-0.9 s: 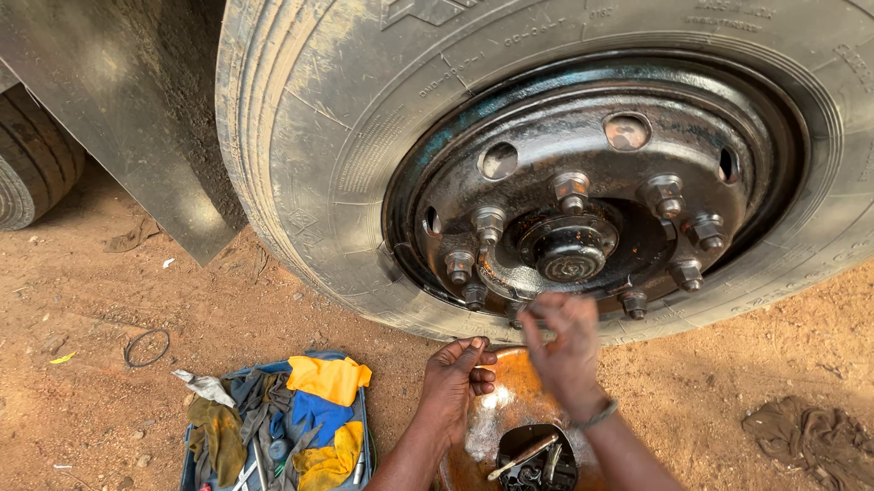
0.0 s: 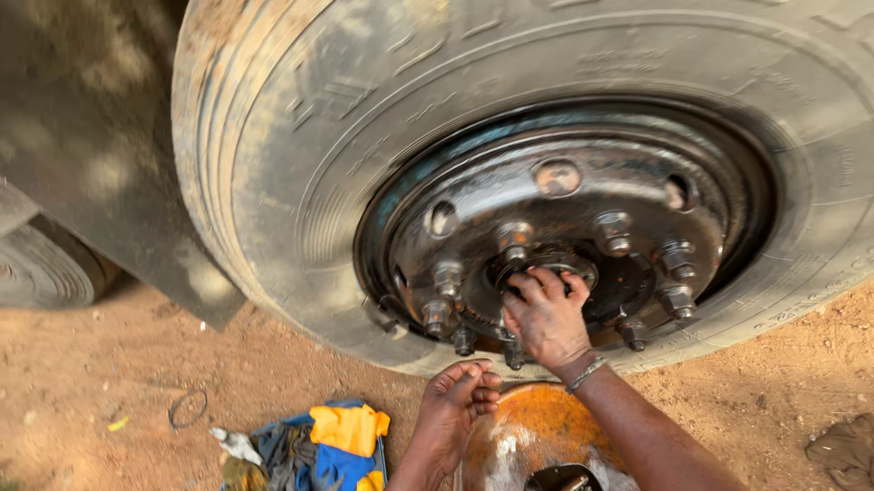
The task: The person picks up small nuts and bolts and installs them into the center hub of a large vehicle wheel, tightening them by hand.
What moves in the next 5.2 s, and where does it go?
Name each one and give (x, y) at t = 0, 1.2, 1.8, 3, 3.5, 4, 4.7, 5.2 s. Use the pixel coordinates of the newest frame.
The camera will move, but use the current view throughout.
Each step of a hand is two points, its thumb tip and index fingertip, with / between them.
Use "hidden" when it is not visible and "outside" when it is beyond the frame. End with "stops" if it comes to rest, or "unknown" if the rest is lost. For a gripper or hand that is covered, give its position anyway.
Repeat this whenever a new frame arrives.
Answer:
small metal fastener: (483, 364) (509, 305) stops
left hand: (476, 365)/(490, 364) (504, 304)/(513, 308) stops
right hand: (508, 313)/(508, 299) (517, 311)/(533, 275) stops

